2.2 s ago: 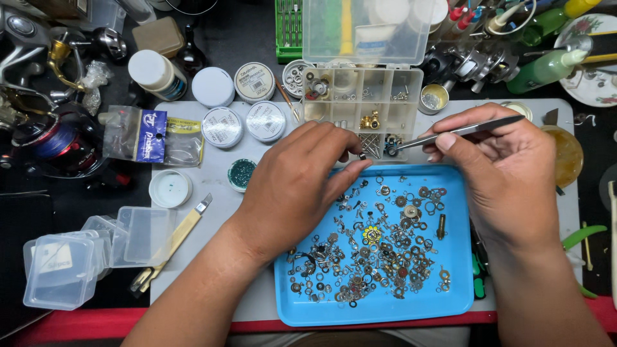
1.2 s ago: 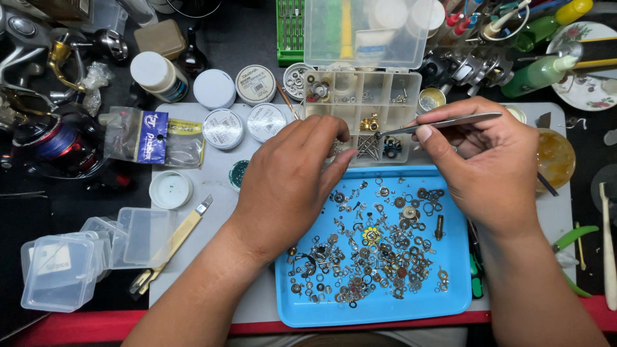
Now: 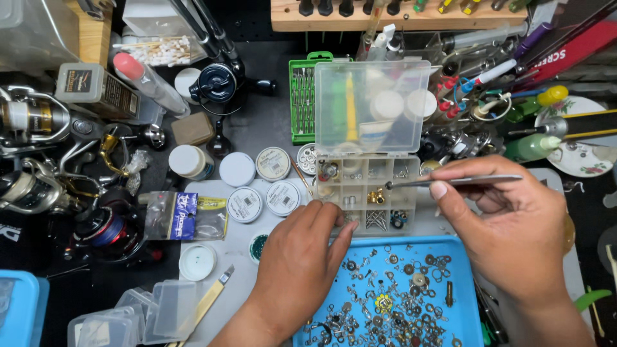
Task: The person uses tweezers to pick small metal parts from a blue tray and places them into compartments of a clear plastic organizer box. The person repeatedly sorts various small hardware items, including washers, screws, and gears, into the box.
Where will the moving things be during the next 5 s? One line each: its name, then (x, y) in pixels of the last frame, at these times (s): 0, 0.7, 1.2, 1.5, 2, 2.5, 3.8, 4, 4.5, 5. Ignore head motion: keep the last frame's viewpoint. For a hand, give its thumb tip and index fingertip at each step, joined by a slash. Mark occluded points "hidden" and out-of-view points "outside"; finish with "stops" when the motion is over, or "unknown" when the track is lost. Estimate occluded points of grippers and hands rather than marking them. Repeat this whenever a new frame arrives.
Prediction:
metal tweezers: (455, 181) (448, 188) (436, 189) (419, 205) (417, 206) (392, 186) (437, 326) (429, 316) (452, 296) (477, 287)
small metal bearing: (389, 185) (388, 201) (378, 204) (364, 221) (360, 221) (355, 169) hidden hidden hidden hidden
small dark metal ring: hidden hidden hidden hidden hidden hidden hidden hidden (394, 290) (423, 286)
left hand: (354, 227)/(337, 230) (366, 227)/(348, 225) (366, 228)/(352, 221) (370, 231)/(363, 217) (364, 229)/(357, 218) (354, 221)/(344, 210) (341, 222)/(336, 222) (342, 222)/(335, 220) (344, 223)/(337, 221) (354, 231)/(343, 231)
right hand: (432, 184)/(440, 177) (432, 196)/(437, 185) (421, 196)/(423, 188) (407, 214)/(407, 205) (405, 216)/(403, 207) (385, 190)/(382, 184) (414, 320)/(415, 310) (409, 308)/(405, 298) (436, 294)/(438, 286) (471, 287)/(472, 279)

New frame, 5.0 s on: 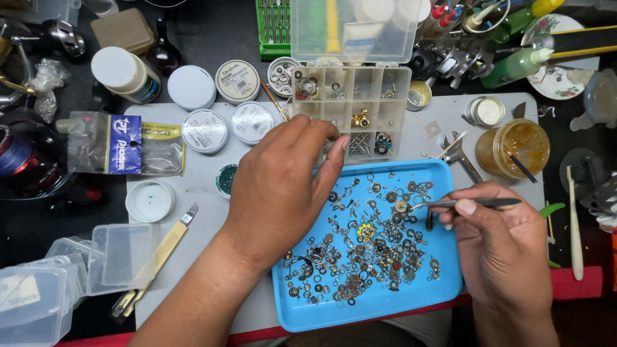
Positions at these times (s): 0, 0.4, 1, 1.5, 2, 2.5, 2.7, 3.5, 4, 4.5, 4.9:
metal tweezers: (465, 203) (448, 149) (499, 217) (490, 268) (469, 262) (452, 248) (447, 247) (469, 126) (390, 72) (464, 122) (472, 231)
small dark metal ring: (409, 209) (393, 136) hidden hidden hidden hidden hidden hidden hidden hidden hidden
small silver washer: hidden hidden hidden hidden hidden hidden hidden (394, 129) (335, 78) hidden hidden
left hand: (345, 142)/(331, 145) (341, 139)/(327, 140) (341, 135)/(331, 135) (334, 124)/(330, 128) (335, 124)/(329, 133) (336, 127)/(328, 136) (339, 129)/(328, 139) (328, 131)/(318, 128) (318, 126)/(306, 124) (297, 121)/(300, 110) (310, 122)/(310, 115)
right hand: (458, 204)/(459, 196) (435, 139)/(436, 137) (465, 201)/(465, 191) (478, 262)/(477, 250) (448, 253)/(446, 247) (427, 241)/(427, 235) (424, 238)/(423, 235) (459, 121)/(456, 117) (373, 70)/(369, 67) (431, 117)/(430, 109) (446, 229)/(441, 219)

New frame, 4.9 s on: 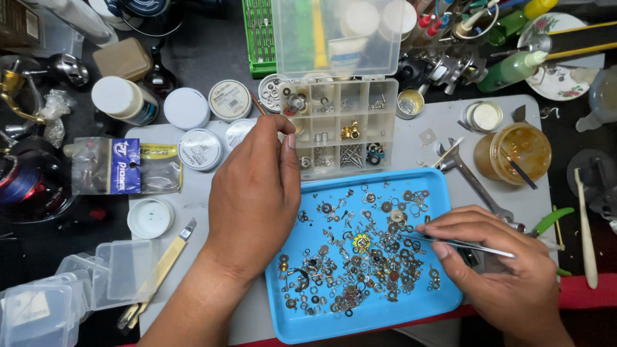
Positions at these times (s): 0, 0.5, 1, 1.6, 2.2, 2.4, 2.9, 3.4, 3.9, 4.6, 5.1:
metal tweezers: (459, 244) (434, 272) (420, 262) (401, 240) (415, 209) (430, 155) (418, 96) (435, 110) (450, 107) (434, 118) (449, 106)
tiny silver metal part: hidden hidden hidden hidden (354, 205) (363, 155) (355, 121) (367, 134) (378, 127) (378, 137) (376, 126)
left hand: (289, 141)/(290, 134) (290, 144)/(289, 138) (293, 144)/(290, 139) (293, 143)/(291, 142) (291, 145)/(288, 142) (290, 146)/(285, 145) (321, 155)/(308, 142) (319, 146)/(312, 130) (303, 142)/(291, 125) (276, 128)/(274, 120) (276, 129)/(275, 121)
right hand: (434, 242)/(428, 232) (412, 271)/(408, 257) (399, 258)/(397, 249) (384, 237)/(381, 232) (396, 212)/(397, 206) (406, 155)/(410, 148) (406, 93)/(404, 89) (418, 107)/(424, 102) (429, 105)/(435, 102) (406, 119)/(409, 118) (422, 112)/(426, 106)

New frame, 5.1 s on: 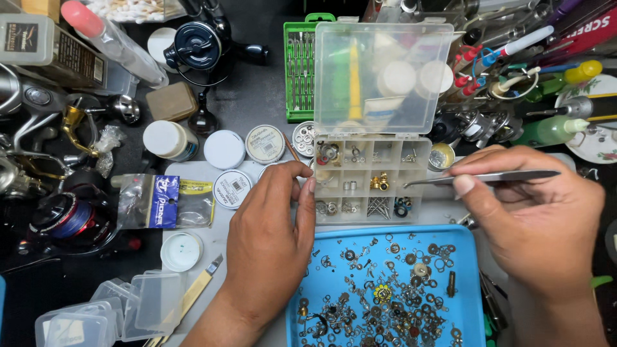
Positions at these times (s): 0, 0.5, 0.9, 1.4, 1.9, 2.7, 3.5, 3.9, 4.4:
metal tweezers: (482, 177) (478, 176) (462, 182) (438, 189) (439, 192) (441, 190) (430, 203) (410, 259) (391, 284)
left hand: (309, 187)/(308, 179) (324, 192)/(323, 186) (324, 192)/(324, 187) (328, 194)/(325, 186) (330, 196)/(327, 188) (332, 196)/(326, 189) (331, 196)/(324, 189) (323, 193)/(316, 186) (308, 188)/(301, 187)
right hand: (453, 178)/(458, 174) (459, 173)/(461, 172) (440, 180)/(440, 178) (416, 183)/(420, 183) (415, 186)/(418, 185) (416, 182)/(421, 184) (401, 209)/(400, 192) (395, 275)/(388, 260) (375, 298)/(368, 283)

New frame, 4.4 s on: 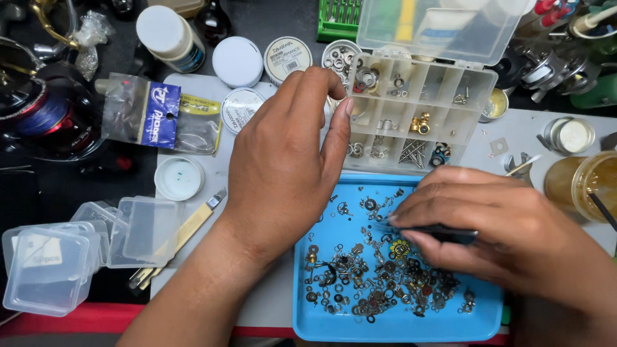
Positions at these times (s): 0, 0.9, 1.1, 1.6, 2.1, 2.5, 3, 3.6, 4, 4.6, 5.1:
metal tweezers: (428, 230) (446, 213) (511, 167) (522, 146) (572, 184) (586, 163) (491, 215) (454, 215) (457, 213) (532, 103) (508, 213)
left hand: (346, 103)/(336, 102) (349, 106)/(340, 103) (352, 108)/(341, 106) (357, 113)/(345, 108) (360, 120)/(352, 112) (363, 120)/(355, 113) (363, 121)/(356, 113) (364, 121)/(356, 113) (365, 121)/(355, 113) (372, 124)/(361, 116) (360, 121)/(352, 113)
right hand: (406, 244)/(399, 227) (426, 234)/(414, 219) (440, 203)/(443, 190) (473, 144)/(480, 130) (552, 196)/(526, 170) (561, 175)/(561, 149) (467, 225)/(455, 213) (436, 227)/(428, 216) (436, 229)/(429, 215) (492, 88)/(503, 91) (469, 225)/(473, 200)

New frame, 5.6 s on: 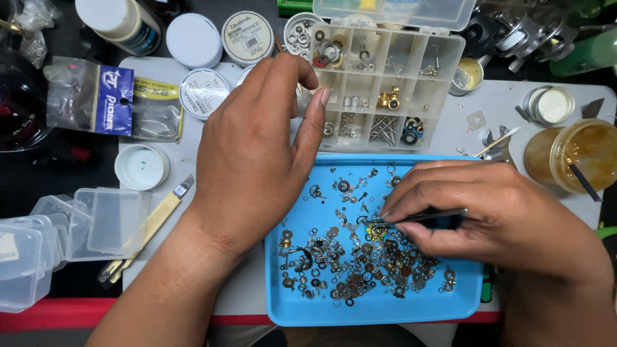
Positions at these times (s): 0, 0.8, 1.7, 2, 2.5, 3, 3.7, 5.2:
metal tweezers: (416, 217) (423, 209) (495, 168) (525, 67) (527, 115) (421, 182) (422, 177) (494, 172)
left hand: (319, 95)/(308, 92) (322, 98)/(311, 95) (324, 98)/(313, 95) (331, 100)/(319, 95) (317, 91)/(306, 88) (320, 92)/(312, 89) (322, 91)/(310, 88) (344, 114)/(335, 110)
right hand: (398, 229)/(392, 221) (405, 227)/(400, 214) (428, 198)/(433, 187) (479, 57)/(498, 55) (481, 106)/(493, 91) (399, 198)/(395, 186) (399, 192)/(398, 184) (448, 175)/(447, 159)

